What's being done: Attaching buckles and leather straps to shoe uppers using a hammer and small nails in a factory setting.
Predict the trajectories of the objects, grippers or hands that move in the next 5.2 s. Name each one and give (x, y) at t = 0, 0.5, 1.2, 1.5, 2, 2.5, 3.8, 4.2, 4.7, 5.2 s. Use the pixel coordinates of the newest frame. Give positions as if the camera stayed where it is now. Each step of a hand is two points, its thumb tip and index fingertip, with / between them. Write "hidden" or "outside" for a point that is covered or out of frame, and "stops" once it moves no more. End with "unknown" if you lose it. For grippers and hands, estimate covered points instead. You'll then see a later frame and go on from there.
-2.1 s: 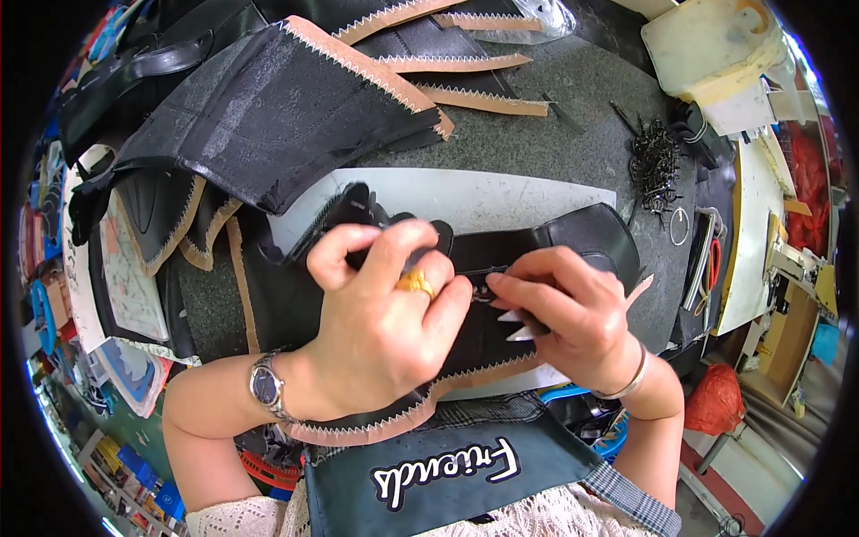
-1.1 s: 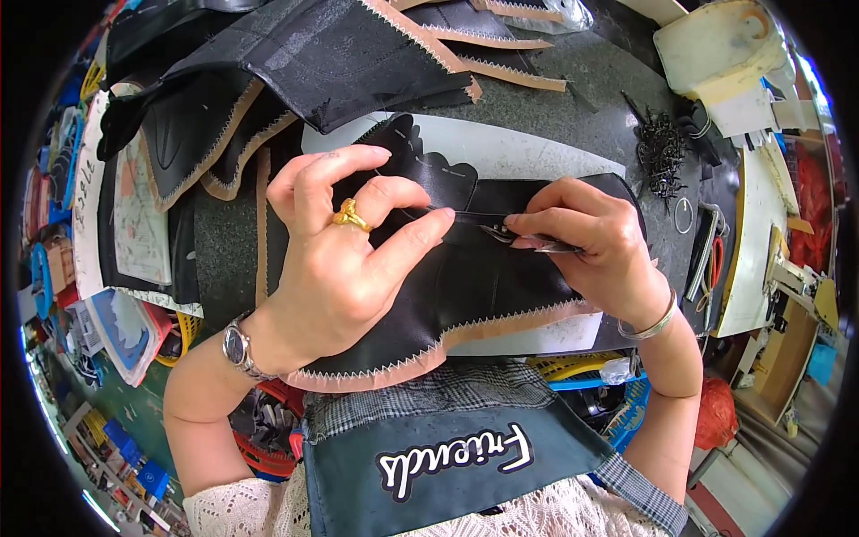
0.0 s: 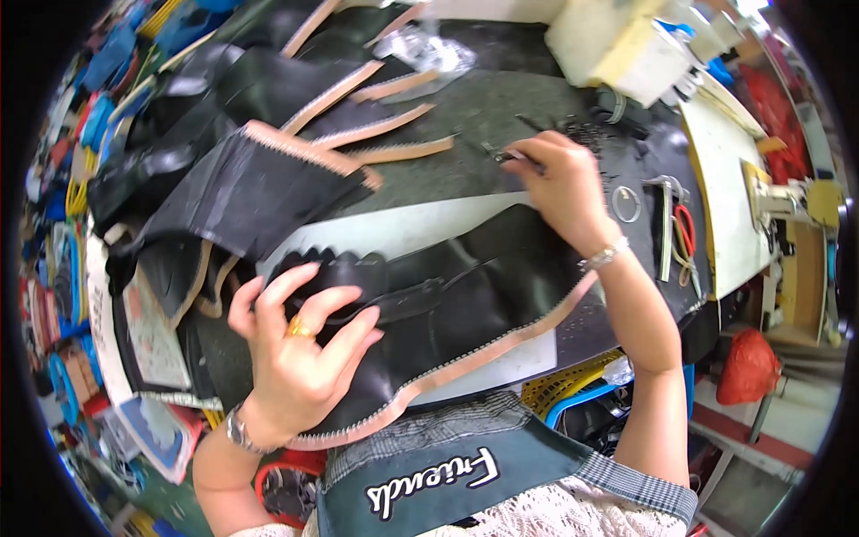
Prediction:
steel hammer: (666, 222) (666, 222) (660, 199) (699, 216) (558, 323) (544, 308) (525, 319) (515, 318) (531, 302) (554, 273)
brass-coloured hole punch: (530, 124) (530, 124) (535, 130) (517, 155) (442, 257) (375, 264) (422, 304) (372, 264) (387, 246) (432, 284)
blue thread snips: (523, 161) (593, 207) (600, 226) stops
left hand: (362, 338)/(364, 316) (360, 350)/(354, 319) (505, 125)/(510, 117) (507, 120)/(507, 114) (436, 304)/(434, 300) (399, 283)/(398, 277) (412, 337)/(424, 328) (401, 282)/(407, 269) (410, 270)/(409, 265) (419, 282)/(423, 278)
right hand: (509, 167)/(512, 149) (576, 217)/(591, 191) (651, 203)/(661, 206) (701, 211)/(690, 212) (553, 343)/(561, 305) (532, 347)/(532, 323) (514, 342)/(512, 308) (513, 329)/(510, 308) (517, 329)/(519, 303) (558, 303)/(536, 266)

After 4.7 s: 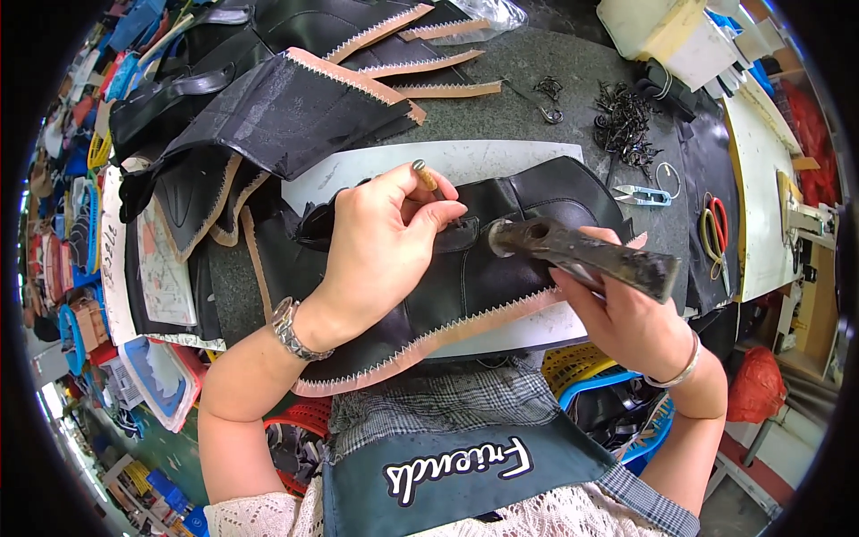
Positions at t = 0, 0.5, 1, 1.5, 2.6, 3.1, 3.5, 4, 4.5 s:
steel hammer: (577, 255) (611, 215) (675, 197) (543, 252) (579, 232) (545, 244) (546, 242) (596, 233) (574, 225)
brass-coloured hole punch: (428, 180) (473, 225) (443, 182) (417, 182) (444, 208) (397, 190) (405, 195) (441, 237) (397, 199)
left hand: (450, 209)/(450, 203) (459, 223)/(464, 218) (456, 209)/(456, 203) (440, 210)/(446, 204) (443, 225)/(444, 219) (414, 211)/(419, 209) (418, 221)/(418, 215) (434, 242)/(435, 230) (410, 224)/(415, 216)
right hand: (559, 284)/(565, 255) (610, 255)/(594, 206) (651, 236)/(655, 191) (560, 277)/(550, 244) (568, 271)/(574, 235) (548, 276)/(536, 222) (544, 275)/(542, 218) (574, 278)/(567, 231) (557, 268)/(564, 244)

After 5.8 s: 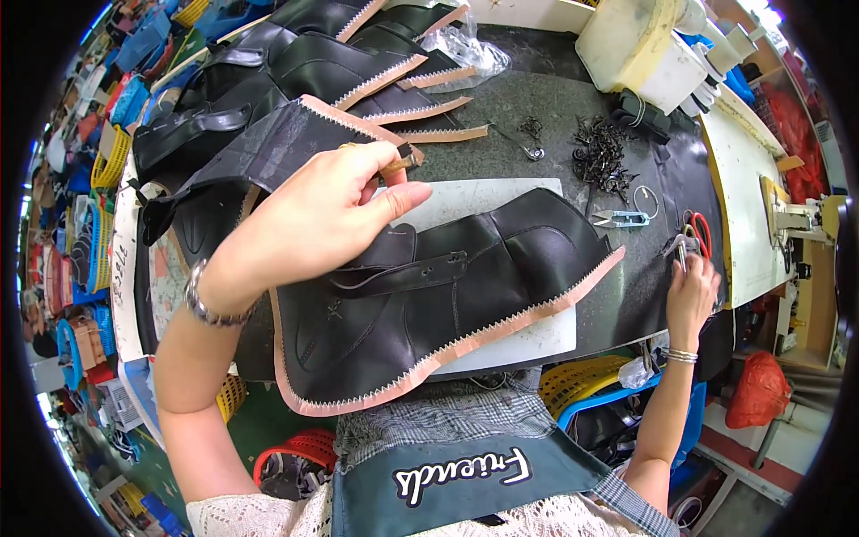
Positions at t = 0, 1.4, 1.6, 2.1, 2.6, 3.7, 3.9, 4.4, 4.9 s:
black leather shoe upper with tan edge: (436, 295) (419, 315) (418, 318) (416, 331) (426, 319) (432, 318) (434, 319) (444, 310) (448, 295)
steel hammer: (682, 252) (652, 259) stops
brass-coloured hole punch: (403, 161) (404, 264) (403, 265) (411, 270) (408, 264) (407, 271) (408, 276) (423, 299) (433, 304)
small metal buckle: (533, 153) (429, 300) (431, 303) (429, 294) (433, 291) (437, 291) (437, 291) hidden hidden
left hand: (418, 205)/(391, 194) (403, 317)/(411, 296) (407, 314)/(410, 295) (416, 315)/(413, 290) (411, 310)/(414, 282) (430, 308)/(427, 286) (430, 308)/(422, 286) (406, 306)/(431, 278) (408, 304)/(433, 273)
right hand: (686, 259)/(697, 245) (451, 303)/(467, 286) (455, 303)/(466, 289) (446, 293)/(453, 278) (452, 289)/(460, 276) (453, 286)/(466, 286) (453, 288)/(469, 288) (479, 287)/(459, 274) (477, 300)/(470, 265)

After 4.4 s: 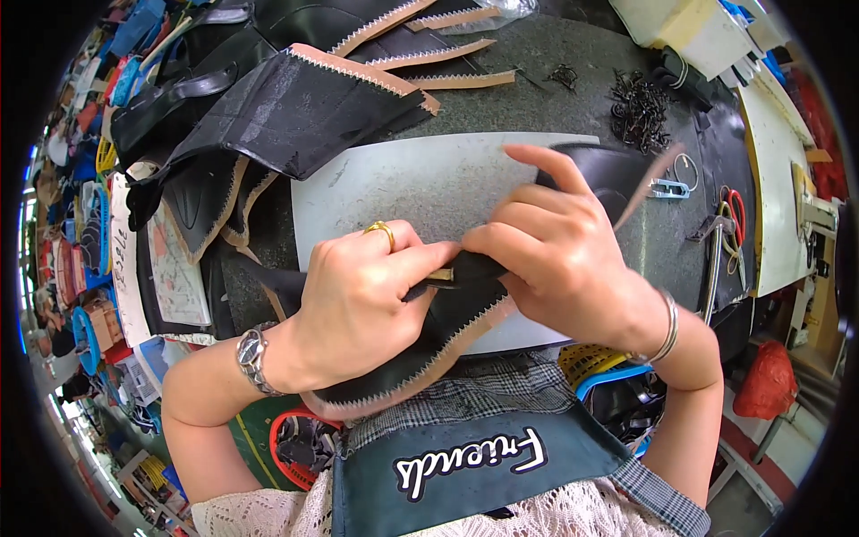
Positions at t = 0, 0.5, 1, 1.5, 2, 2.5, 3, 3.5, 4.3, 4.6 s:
black leather shoe upper with tan edge: (463, 289) (474, 273) (471, 282) (474, 275) (463, 275) (455, 277) (462, 270) (408, 238) (403, 256) (405, 258)
steel hammer: (714, 255) (714, 255) (714, 255) (714, 255) (714, 255) (714, 255) (714, 255) (714, 255) (511, 328) (463, 361)
brass-coloured hole punch: (439, 275) (450, 283) (463, 286) (460, 290) (437, 270) (444, 289) (437, 291) hidden hidden hidden
left hand: (419, 283)/(449, 251) (420, 281)/(450, 246) (444, 286)/(447, 256) (433, 278)/(433, 264) (415, 273)/(426, 250) (431, 277)/(429, 265) (421, 278)/(426, 257) (428, 315)/(424, 315) (428, 334)/(441, 317) (431, 342)/(434, 323)
right hand: (505, 262)/(483, 248) (502, 279)/(496, 238) (493, 295)/(501, 276) (497, 285)/(503, 269) (515, 283)/(513, 265) (486, 279)/(455, 233) (495, 274)/(464, 227) (706, 265)/(724, 239) (543, 337)/(557, 323) (546, 348)/(562, 336)

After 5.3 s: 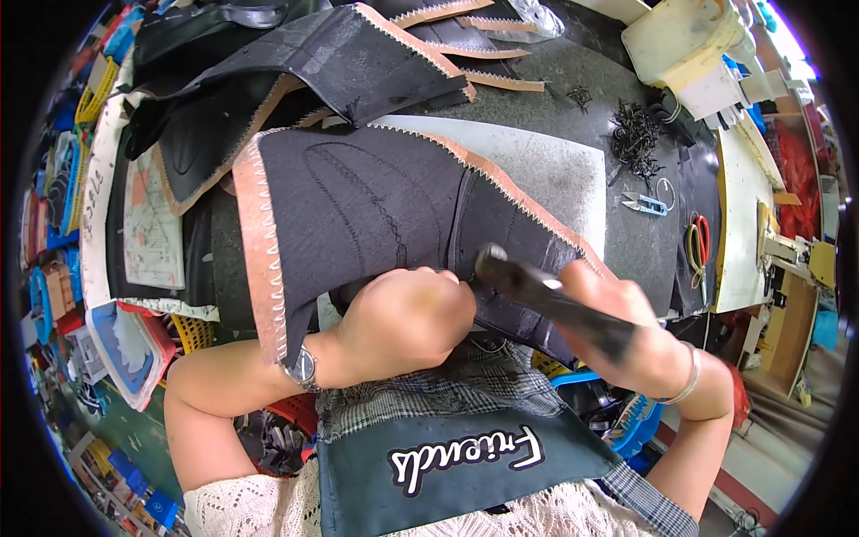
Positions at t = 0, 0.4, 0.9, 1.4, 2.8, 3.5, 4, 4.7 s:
black leather shoe upper with tan edge: (409, 222) hidden (99, 196) stops
black leather shoe upper with tan edge: (342, 64) (342, 64) (342, 64) (444, 242) (440, 268) (440, 268) (440, 268) (428, 256)
steel hammer: (553, 302) (724, 200) (698, 238) (730, 240) (658, 257) (660, 251) (663, 244) (663, 244)
brass-coloured hole punch: hidden hidden hidden hidden (565, 103) (508, 143) (447, 191) (440, 207)
small metal buckle: hidden hidden hidden (589, 95) hidden (572, 172) (469, 194) (452, 204)
right hand: (560, 319)/(573, 300) (701, 207)/(699, 225) (693, 241)/(692, 249) (717, 247)/(713, 243) (658, 271)/(670, 264) (597, 188)/(606, 147) (487, 195)/(490, 177) (477, 217)/(477, 201)

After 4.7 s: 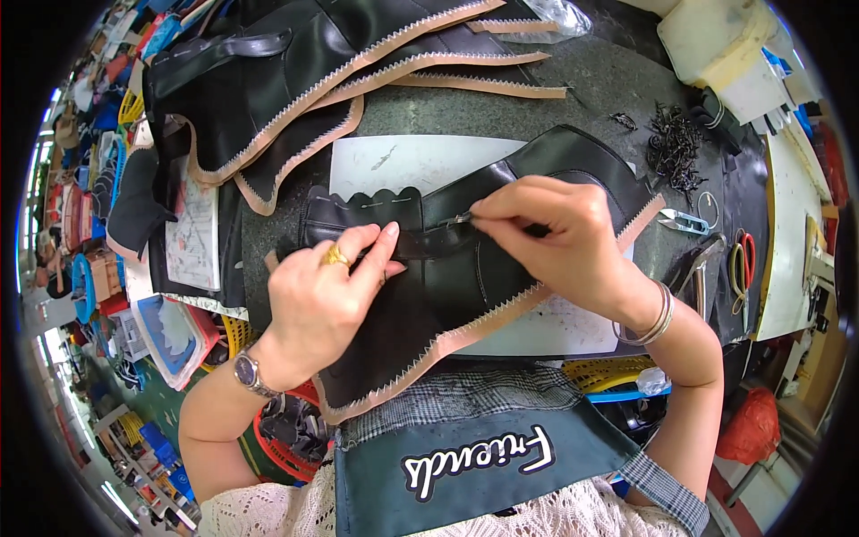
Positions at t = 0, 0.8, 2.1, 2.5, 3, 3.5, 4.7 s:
steel hammer: (698, 268) (698, 268) (698, 268) (698, 268) (698, 268) (698, 268) (662, 258)
brass-coloured hole punch: (440, 225) (436, 242) (388, 266) (397, 249) (409, 225) (426, 194) (488, 218)
small metal buckle: (460, 219) (470, 214) (446, 223) (450, 225) (457, 212) (620, 122) (620, 122)
left hand: (390, 268)/(401, 230) (439, 229)/(453, 210) (383, 253)/(402, 228) (380, 273)/(420, 233) (388, 269)/(417, 239) (446, 222)/(457, 211) (463, 228)/(470, 221)
right hand: (485, 234)/(483, 217) (513, 221)/(508, 194) (500, 230)/(489, 223) (495, 239)/(479, 224) (502, 228)/(488, 210) (683, 138)/(684, 119) (596, 299)/(637, 203)

